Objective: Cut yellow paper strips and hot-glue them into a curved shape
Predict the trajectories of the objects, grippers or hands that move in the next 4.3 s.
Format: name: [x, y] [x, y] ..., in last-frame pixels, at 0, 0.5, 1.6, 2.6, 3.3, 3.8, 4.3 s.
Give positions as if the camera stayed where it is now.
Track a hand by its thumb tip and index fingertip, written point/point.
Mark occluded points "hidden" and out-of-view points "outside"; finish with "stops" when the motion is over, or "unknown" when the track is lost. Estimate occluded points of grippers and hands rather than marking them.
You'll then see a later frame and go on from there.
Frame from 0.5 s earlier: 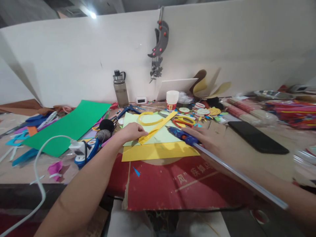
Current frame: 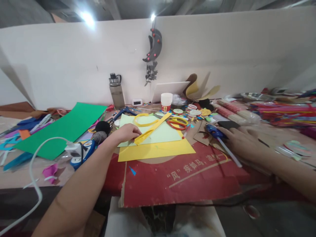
left hand: [139, 137]/[141, 138] [140, 142]/[145, 135] [140, 141]/[149, 136] [137, 144]/[148, 141] [137, 144]/[142, 145] [137, 144]/[139, 146] [122, 112]/[125, 116]
right hand: [224, 138]/[215, 130] [178, 129]/[169, 128] [164, 138]/[150, 133] [164, 140]/[148, 135] [164, 141]/[146, 137] [160, 136]/[148, 130] [123, 129]/[127, 127]

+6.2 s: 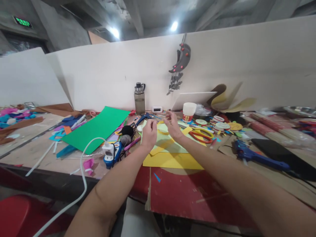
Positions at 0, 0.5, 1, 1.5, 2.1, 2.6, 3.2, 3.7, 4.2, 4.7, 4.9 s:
straight yellow paper strip: [170, 140] [172, 140] [174, 135] [172, 110] [167, 106] [166, 108] [167, 110] [162, 111] stops
left hand: [159, 125]/[160, 127] [168, 144]/[166, 140] [176, 135]/[171, 135] [173, 119]/[167, 122] [172, 120]/[166, 123] [171, 120]/[166, 123] [172, 119]/[170, 122] [164, 114]/[162, 117] [169, 118]/[166, 122] [168, 118]/[166, 120] [164, 114]/[164, 117]
right hand: [165, 119]/[165, 112] [179, 121]/[178, 118] [190, 115]/[190, 113] [173, 118]/[174, 126] [174, 120]/[174, 126] [174, 122]/[174, 127] [174, 121]/[175, 128] [172, 122]/[177, 129] [172, 122]/[176, 132] [171, 124]/[176, 132] [170, 125]/[173, 133]

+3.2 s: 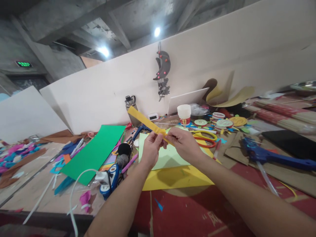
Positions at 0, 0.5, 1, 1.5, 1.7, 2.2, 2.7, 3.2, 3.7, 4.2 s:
straight yellow paper strip: [154, 128] [149, 129] [147, 132] [147, 129] [148, 129] [147, 130] [141, 131] [147, 132] [149, 137] [153, 147]
left hand: [163, 134]/[163, 136] [154, 129]/[154, 132] [160, 132]/[159, 137] [159, 132]/[159, 134] [154, 129]/[156, 131] [158, 132]/[155, 133] [153, 131]/[150, 129] [151, 129]/[151, 130] [146, 127]/[149, 129] [132, 126]/[135, 126]
right hand: [165, 135]/[169, 143] [165, 136]/[172, 143] [165, 136]/[172, 145] [164, 138]/[172, 146] [164, 139]/[169, 147] [164, 140]/[168, 149] [165, 135]/[162, 137] [165, 138]/[166, 141] [160, 143]/[166, 150] [159, 148]/[167, 155]

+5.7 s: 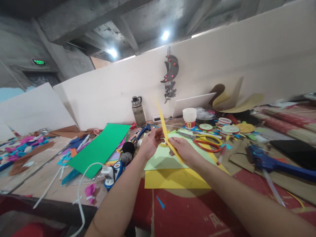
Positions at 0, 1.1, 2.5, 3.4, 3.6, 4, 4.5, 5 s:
straight yellow paper strip: [165, 134] [160, 131] [155, 128] [155, 132] [157, 134] [158, 130] [160, 136] [160, 134]
curled yellow paper strip: hidden hidden hidden [168, 133] [173, 134] [174, 134] [173, 124] [164, 130]
left hand: [158, 130]/[163, 132] [165, 135]/[165, 136] [164, 134]/[163, 134] [161, 136]/[161, 136] [164, 138]/[164, 138] [164, 138]/[165, 138] [167, 140]/[167, 140] unknown
right hand: [167, 139]/[169, 146] [166, 143]/[170, 148] [167, 142]/[170, 149] [177, 144]/[177, 146] [175, 146]/[173, 145] [173, 144]/[172, 148] [172, 144]/[172, 146] [170, 145]/[173, 144]

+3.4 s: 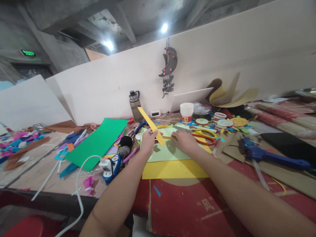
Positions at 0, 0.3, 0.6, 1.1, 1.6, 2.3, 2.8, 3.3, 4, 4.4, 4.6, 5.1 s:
straight yellow paper strip: [152, 126] [154, 128] [155, 124] [157, 129] [158, 128] [158, 125] [157, 126] [160, 124] [169, 122] [172, 125] [173, 128] [177, 133]
curled yellow paper strip: [165, 127] [169, 128] [171, 128] [170, 118] [161, 124] [159, 129] [159, 131] [174, 125] [181, 135] [180, 125] [176, 124] [179, 124]
left hand: [158, 130]/[158, 130] [161, 132]/[160, 132] [161, 132]/[162, 132] [164, 134]/[164, 134] unknown
right hand: [174, 138]/[173, 140] [171, 140]/[170, 139] [169, 137]/[169, 141] [169, 138]/[168, 139] [167, 138]/[169, 137] [165, 137]/[169, 139] [174, 136]/[172, 135] [178, 125]/[177, 121] [167, 135]/[164, 132] [175, 127]/[174, 126] [177, 125]/[176, 125] [178, 124]/[179, 126]

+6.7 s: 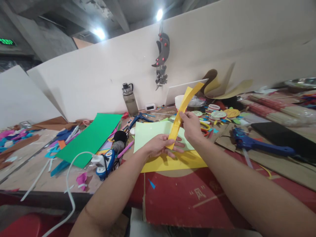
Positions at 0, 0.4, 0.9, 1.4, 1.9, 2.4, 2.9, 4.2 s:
straight yellow paper strip: [178, 118] [176, 120] [174, 119] [173, 121] [173, 122] [173, 125] [175, 128] [162, 122]
curled yellow paper strip: [181, 112] [178, 113] [179, 115] [176, 115] [175, 116] [175, 117] [177, 120] [170, 121]
left hand: [177, 141]/[182, 141] [176, 140]/[182, 142] [172, 133]/[177, 135] [174, 136]/[179, 138] [175, 138]/[180, 140] [177, 144]/[180, 143] [178, 149]/[182, 149] [175, 137]/[173, 137]
right hand: [179, 111]/[181, 116] [176, 113]/[178, 117] [177, 112]/[177, 117] [174, 114]/[174, 118] [174, 115]/[174, 117] [174, 116]/[175, 119] [176, 115]/[178, 116] [165, 124]/[166, 125]

